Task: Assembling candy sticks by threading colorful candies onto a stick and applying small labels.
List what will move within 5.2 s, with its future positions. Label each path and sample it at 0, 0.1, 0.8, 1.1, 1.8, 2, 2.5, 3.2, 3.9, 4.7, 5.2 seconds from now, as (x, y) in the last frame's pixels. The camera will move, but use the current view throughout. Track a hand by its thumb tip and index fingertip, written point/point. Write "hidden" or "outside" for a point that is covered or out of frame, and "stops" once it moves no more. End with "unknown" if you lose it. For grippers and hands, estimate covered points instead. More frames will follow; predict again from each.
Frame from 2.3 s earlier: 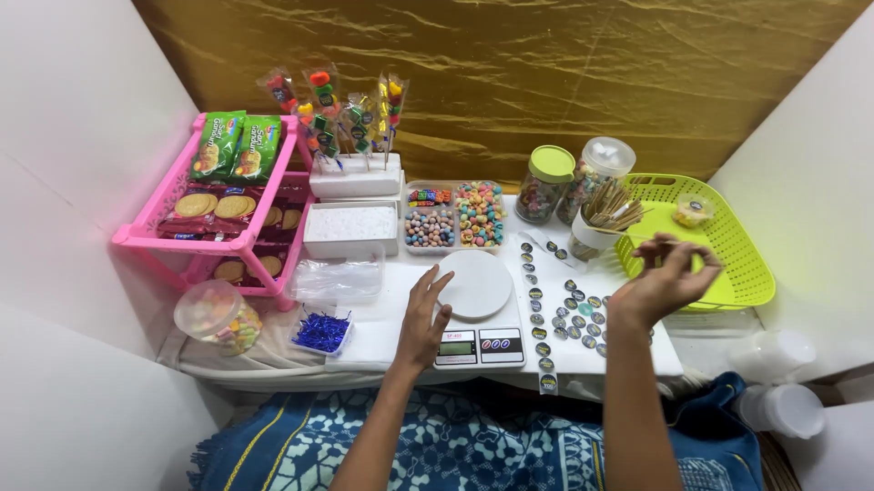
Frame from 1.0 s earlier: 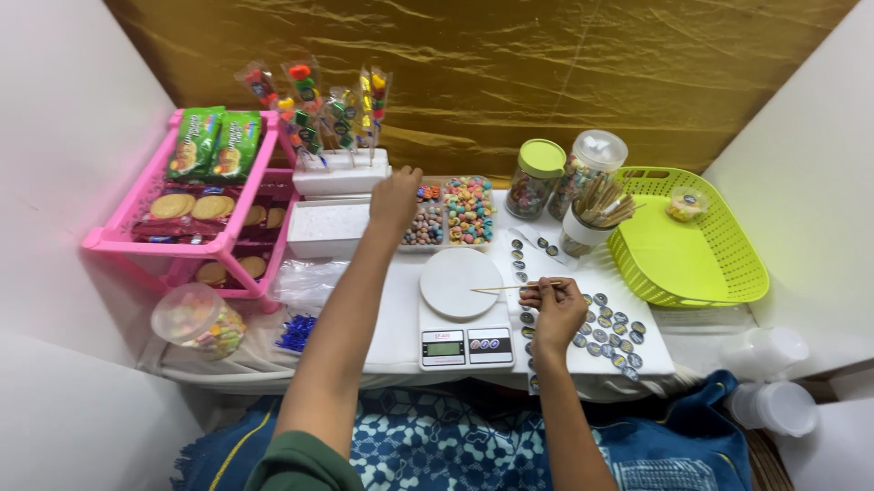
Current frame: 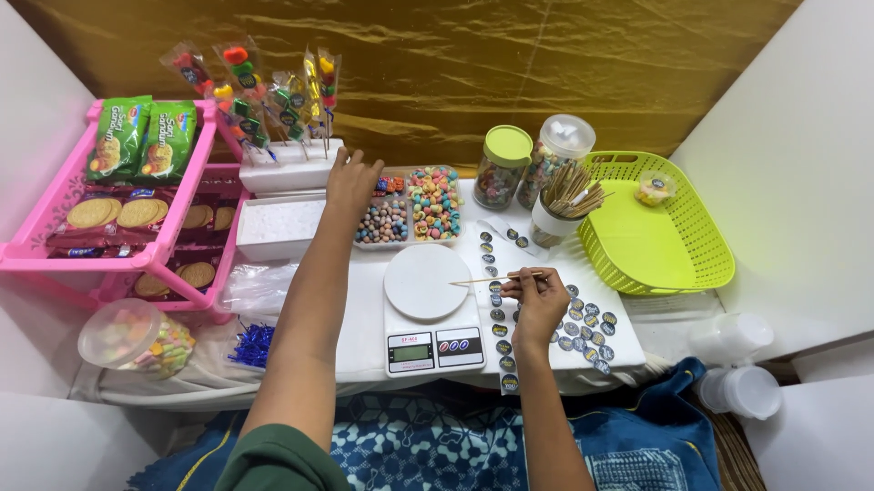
wooden skewer: (492, 280) (490, 279) (491, 280) (489, 280) (484, 285) (477, 289) (469, 288) (469, 289) (449, 292) (452, 306) (457, 308)
red cube candy: hidden hidden hidden hidden (420, 294) (419, 297) (417, 294) (423, 298) (424, 298) (441, 307) (462, 309)
left hand: (363, 178)/(375, 171) (363, 179)/(375, 171) (364, 181)/(376, 168) (394, 233)/(404, 214) (412, 303)/(421, 278) (417, 302)/(425, 278) (416, 299)/(418, 276) (422, 303)/(423, 276) (428, 300)/(428, 270) (441, 313)/(447, 286) (453, 318)/(445, 284)
right hand: (526, 268)/(523, 272) (526, 269)/(523, 273) (525, 269)/(523, 271) (526, 269)/(524, 270) (519, 274)/(516, 274) (511, 274)/(508, 276) (507, 272)/(505, 277) (500, 273)/(499, 279) (480, 278)/(479, 285) (447, 309)/(451, 301) (460, 313)/(461, 310)

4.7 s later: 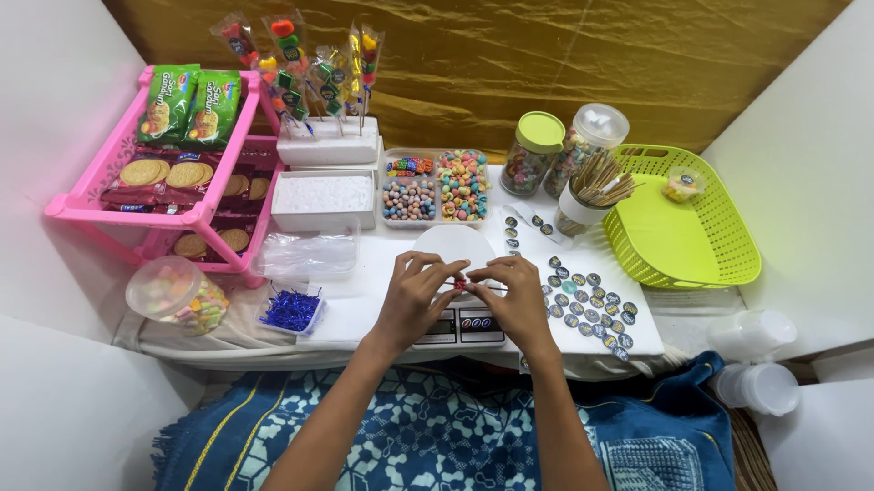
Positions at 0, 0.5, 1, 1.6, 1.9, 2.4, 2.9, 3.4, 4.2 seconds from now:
wooden skewer: (471, 282) (475, 286) (473, 286) (474, 286) (474, 285) (476, 279) (484, 269) (480, 274) (472, 287)
red cube candy: (460, 282) (479, 287) (478, 287) (479, 286) (478, 286) (481, 282) (490, 271) (486, 278) (479, 290)
green cube candy: hidden hidden hidden hidden hidden hidden (440, 216) (446, 253) (452, 275)
left hand: (460, 289)/(468, 261) (471, 293)/(467, 259) (414, 199)/(414, 186) (393, 167)/(405, 157) (396, 163)/(408, 151) (391, 166)/(402, 138) (430, 225)/(450, 197) (440, 256)/(449, 238) (447, 284)/(460, 264)
right hand: (466, 285)/(469, 277) (478, 291)/(478, 288) (477, 292)/(477, 286) (479, 290)/(480, 285) (478, 288)/(478, 284) (478, 285)/(481, 281) (487, 275)/(489, 273) (490, 280)/(487, 281) (483, 291)/(479, 293)

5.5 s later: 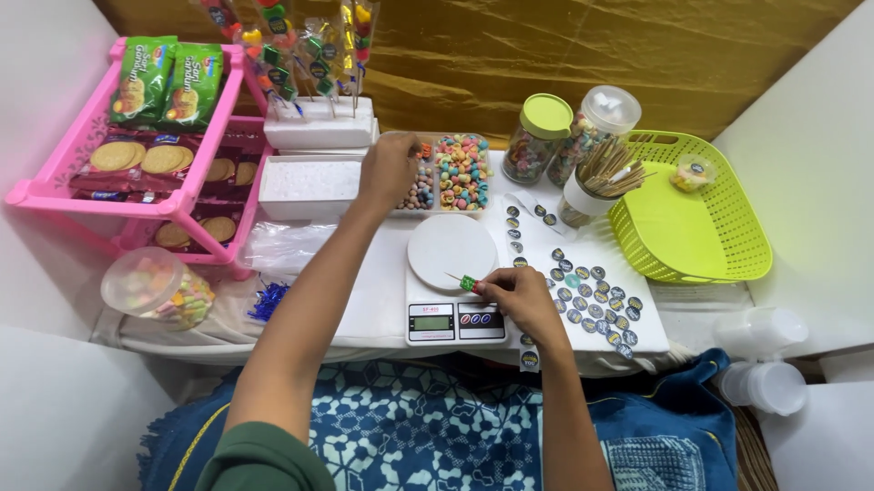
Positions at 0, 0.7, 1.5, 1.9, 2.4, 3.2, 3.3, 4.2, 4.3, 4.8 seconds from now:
orange cube candy: hidden hidden (430, 219) (443, 257) (445, 272) (451, 281) (453, 284) (459, 291) stops
blue cube candy: hidden hidden (418, 221) (430, 254) (433, 270) (440, 279) (441, 280) (445, 287) stops
left hand: (409, 161)/(416, 153) (418, 152)/(416, 147) (428, 230)/(432, 214) (440, 267)/(446, 249) (444, 279)/(448, 261) (449, 287)/(452, 270) (453, 292)/(456, 273) (457, 300)/(461, 283) stops

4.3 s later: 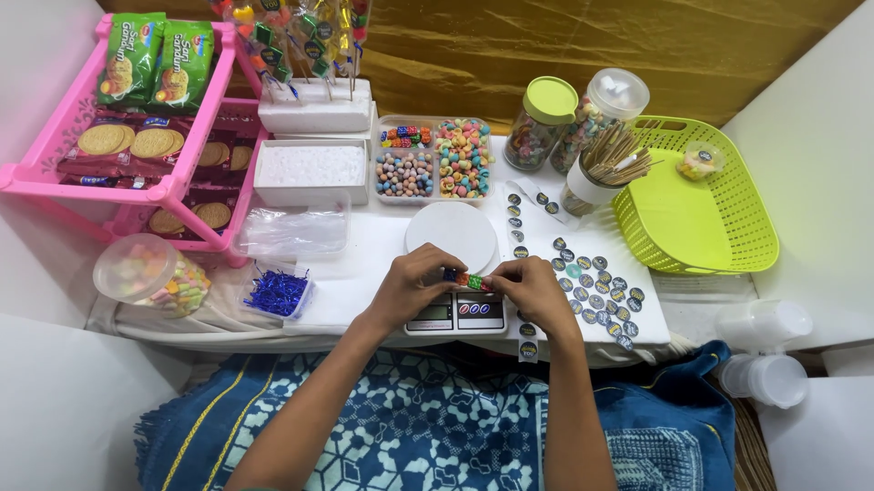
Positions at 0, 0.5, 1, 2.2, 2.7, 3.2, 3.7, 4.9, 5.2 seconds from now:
wooden skewer: (482, 284) (482, 285) (482, 284) (489, 267) stops
red cube candy: (486, 284) (486, 285) (486, 283) (479, 264) stops
green cube candy: (474, 282) (476, 284) (475, 282) (467, 263) stops
orange cube candy: (463, 280) (463, 281) (464, 281) (455, 262) stops
blue cube candy: (449, 276) (451, 277) (452, 277) (443, 261) stops
small clear plastic bag: hidden hidden hidden hidden hidden (314, 227) (331, 188) (436, 253) (438, 244)
left hand: (461, 288)/(465, 270) (460, 290)/(466, 271) (464, 291)/(468, 272) (445, 268)/(449, 243) (320, 229)/(326, 214) (295, 235)/(300, 228) (324, 200)/(325, 192) (415, 228)/(407, 245) (394, 216)/(388, 247)
right hand: (491, 283)/(488, 285) (488, 283)/(486, 287) (487, 276)/(486, 283) (505, 269)/(499, 263) (501, 263)/(502, 258) (502, 262)/(501, 259) (518, 242)/(520, 238) (483, 253)/(463, 247) (478, 262)/(481, 229)

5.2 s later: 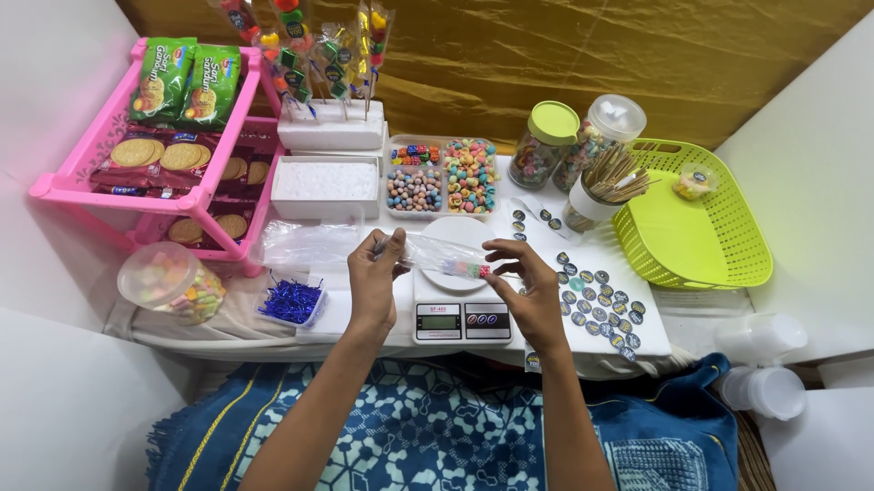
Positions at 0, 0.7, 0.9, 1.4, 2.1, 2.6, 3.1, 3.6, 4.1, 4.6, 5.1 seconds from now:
small clear plastic bag: (445, 255) (455, 265) (475, 249) (464, 256) (458, 254) (456, 258) (463, 274) (462, 279) (426, 265) (429, 265) (444, 271)
left hand: (403, 228)/(396, 259) (408, 231)/(414, 272) (438, 243)/(425, 215) (421, 238)/(416, 247) (409, 237)/(406, 244) (402, 240)/(397, 243) (461, 273)/(465, 265) (455, 297)/(463, 267) (420, 273)/(415, 255) (423, 274)/(418, 253) (436, 278)/(433, 255)
right hand: (483, 272)/(486, 240) (500, 254)/(486, 270) (508, 256)/(501, 278) (522, 248)/(512, 239) (476, 282)/(474, 268) (480, 276)/(464, 286) (464, 297)/(452, 273) (464, 286)/(451, 286) (503, 283)/(500, 269) (516, 281)/(511, 275) (509, 275)/(504, 273)

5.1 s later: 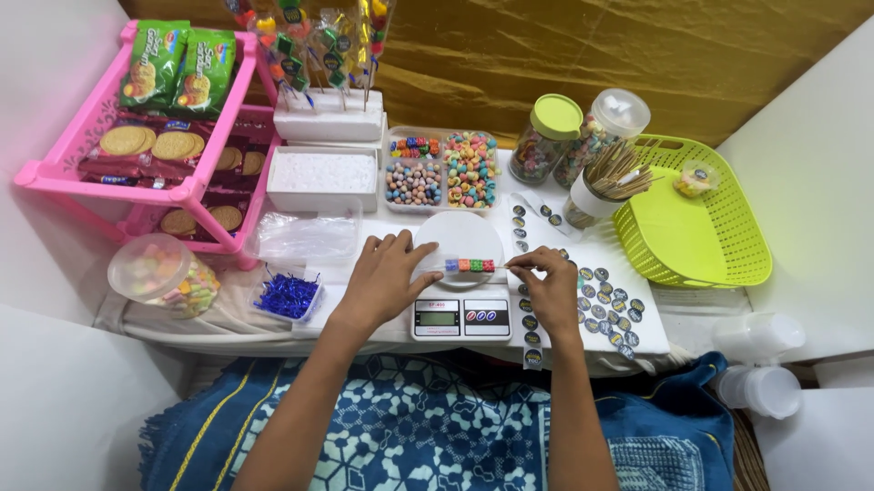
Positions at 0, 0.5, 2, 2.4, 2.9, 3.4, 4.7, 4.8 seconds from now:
red cube candy: (489, 266) (473, 269) (486, 263) (484, 266) (478, 266) (476, 269) (469, 272) (469, 272)
green cube candy: (477, 266) (461, 269) (473, 262) (471, 265) (466, 265) (464, 267) (458, 272) (458, 271)
small clear plastic bag: (445, 265) (453, 267) (464, 262) (462, 263) (464, 265) stops
left hand: (437, 272)/(435, 247) (455, 277)/(454, 243) (432, 272)/(435, 249) (433, 274)/(439, 247) (444, 271)/(444, 256) (445, 269)/(442, 260) (459, 277)/(460, 263) (459, 276)/(459, 264)

